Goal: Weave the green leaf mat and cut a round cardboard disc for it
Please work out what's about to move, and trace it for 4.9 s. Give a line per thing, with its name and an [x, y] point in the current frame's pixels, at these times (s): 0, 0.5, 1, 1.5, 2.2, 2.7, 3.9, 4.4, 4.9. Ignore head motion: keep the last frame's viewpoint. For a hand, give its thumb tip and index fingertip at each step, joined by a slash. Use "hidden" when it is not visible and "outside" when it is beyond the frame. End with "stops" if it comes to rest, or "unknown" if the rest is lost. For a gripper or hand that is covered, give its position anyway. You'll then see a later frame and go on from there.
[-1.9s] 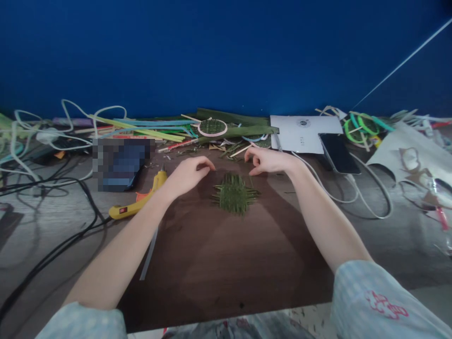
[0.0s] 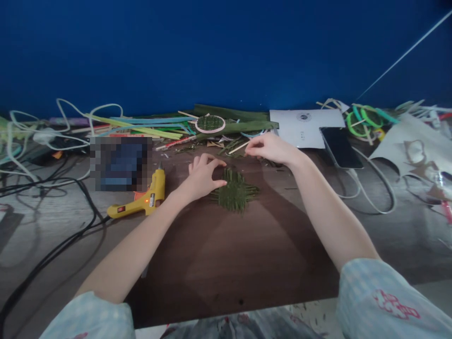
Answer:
thin green leaf strip: [241, 157] [239, 159] [240, 168] [230, 169] [233, 171] [232, 170] [238, 173] stops
right hand: [246, 153]/[245, 157] [244, 152]/[244, 157] [245, 165]/[249, 169] [235, 166]/[232, 167] [237, 166]/[237, 168] [237, 165]/[237, 166] [246, 172]/[249, 173] stops

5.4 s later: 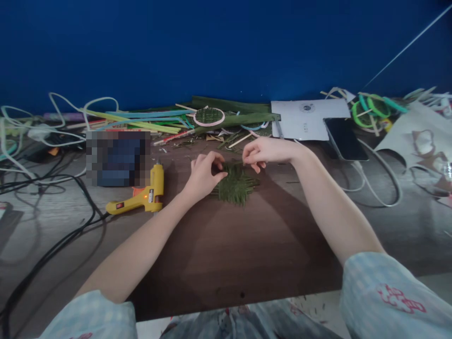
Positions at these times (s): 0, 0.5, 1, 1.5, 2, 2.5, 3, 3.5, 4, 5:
thin green leaf strip: [237, 167] [235, 167] [232, 169] [230, 170] [230, 172] [230, 172] [230, 172] [229, 169] [228, 165] [224, 168]
left hand: [224, 174]/[222, 165] [225, 177]/[223, 166] [225, 176]/[223, 170] [225, 176]/[220, 165] [225, 177]/[219, 172] [226, 177]/[219, 173] [225, 179]/[222, 172] stops
right hand: [243, 166]/[247, 166] [242, 165]/[246, 167] [239, 169]/[241, 170] [237, 172]/[242, 175] [237, 175]/[243, 176] [237, 174]/[245, 176] [237, 175]/[244, 176] [231, 168]/[237, 172] [234, 155]/[233, 159] [225, 164]/[224, 163]

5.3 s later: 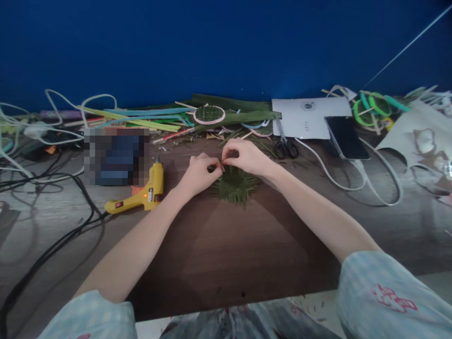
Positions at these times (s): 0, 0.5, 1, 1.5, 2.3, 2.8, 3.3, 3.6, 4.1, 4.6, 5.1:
left hand: [219, 169]/[220, 174] [220, 169]/[220, 176] [224, 175]/[222, 173] [224, 177]/[224, 171] [225, 178]/[224, 172] [226, 176]/[224, 172] [225, 169]/[224, 172] stops
right hand: [224, 162]/[225, 163] [228, 168]/[228, 167] [229, 171]/[230, 169] [228, 155]/[235, 156] [236, 175]/[245, 172] [239, 171]/[246, 171] [229, 157]/[230, 164] [237, 161]/[230, 164] [238, 161]/[229, 165] [236, 162]/[229, 165] [235, 163]/[230, 165]

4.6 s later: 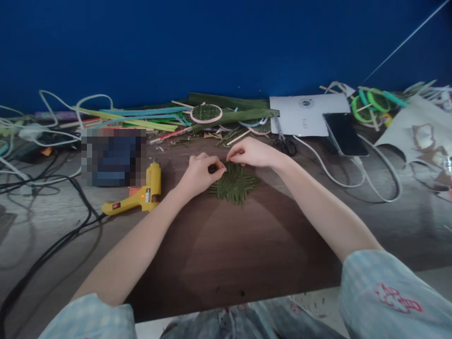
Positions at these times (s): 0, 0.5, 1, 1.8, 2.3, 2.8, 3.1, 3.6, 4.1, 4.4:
left hand: [224, 171]/[221, 174] [223, 171]/[221, 174] [222, 171]/[221, 175] [221, 171]/[219, 175] [222, 167]/[219, 172] [218, 160]/[223, 171] stops
right hand: [234, 161]/[227, 164] [232, 162]/[228, 164] [234, 168]/[228, 165] [233, 172]/[233, 175] [232, 172]/[231, 174] [232, 173]/[231, 178] [233, 170]/[228, 167] [238, 169]/[229, 174] [239, 170]/[230, 176] [241, 167]/[234, 172]

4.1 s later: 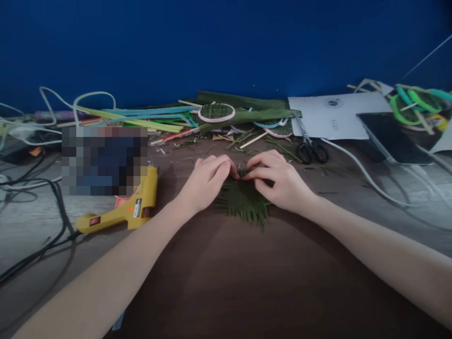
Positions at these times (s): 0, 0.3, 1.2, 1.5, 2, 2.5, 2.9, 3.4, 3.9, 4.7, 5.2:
left hand: [229, 162]/[236, 179] [233, 165]/[237, 181] [235, 171]/[238, 183] [239, 178]/[240, 183] [242, 180]/[240, 182] [238, 179]/[240, 183] [237, 179]/[240, 182] [236, 180]/[239, 183] [242, 181]/[243, 180] [237, 186]/[241, 176] [237, 186]/[243, 180]
right hand: [257, 177]/[245, 185] [261, 173]/[251, 180] [258, 168]/[268, 177] [255, 165]/[267, 175] [246, 176]/[249, 181] [254, 177]/[248, 173] [256, 177]/[251, 174] [253, 178]/[251, 177] [253, 180]/[254, 179] [253, 175]/[262, 176] [255, 177]/[263, 176]

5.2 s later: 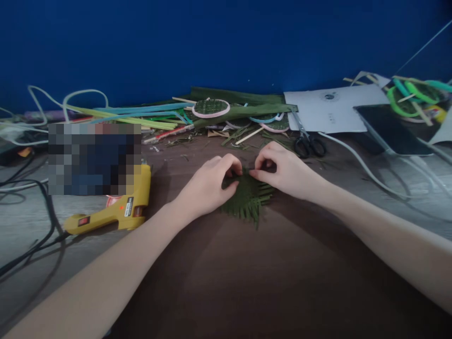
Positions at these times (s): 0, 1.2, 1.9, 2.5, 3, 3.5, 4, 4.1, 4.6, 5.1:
left hand: [232, 183]/[239, 176] [237, 174]/[239, 179] [238, 176]/[240, 176] [236, 184]/[241, 171] [234, 179]/[232, 172] [234, 180]/[232, 173] [231, 179]/[235, 172] [232, 180]/[239, 174] [235, 179]/[240, 176] [235, 178]/[244, 171]
right hand: [251, 173]/[260, 172] [252, 174]/[247, 170] [248, 174]/[250, 174] [252, 169]/[250, 166] [253, 171]/[251, 172] [255, 170]/[252, 173] [257, 166]/[257, 170] [254, 167]/[258, 170] [249, 165]/[253, 170] [253, 166]/[249, 170]

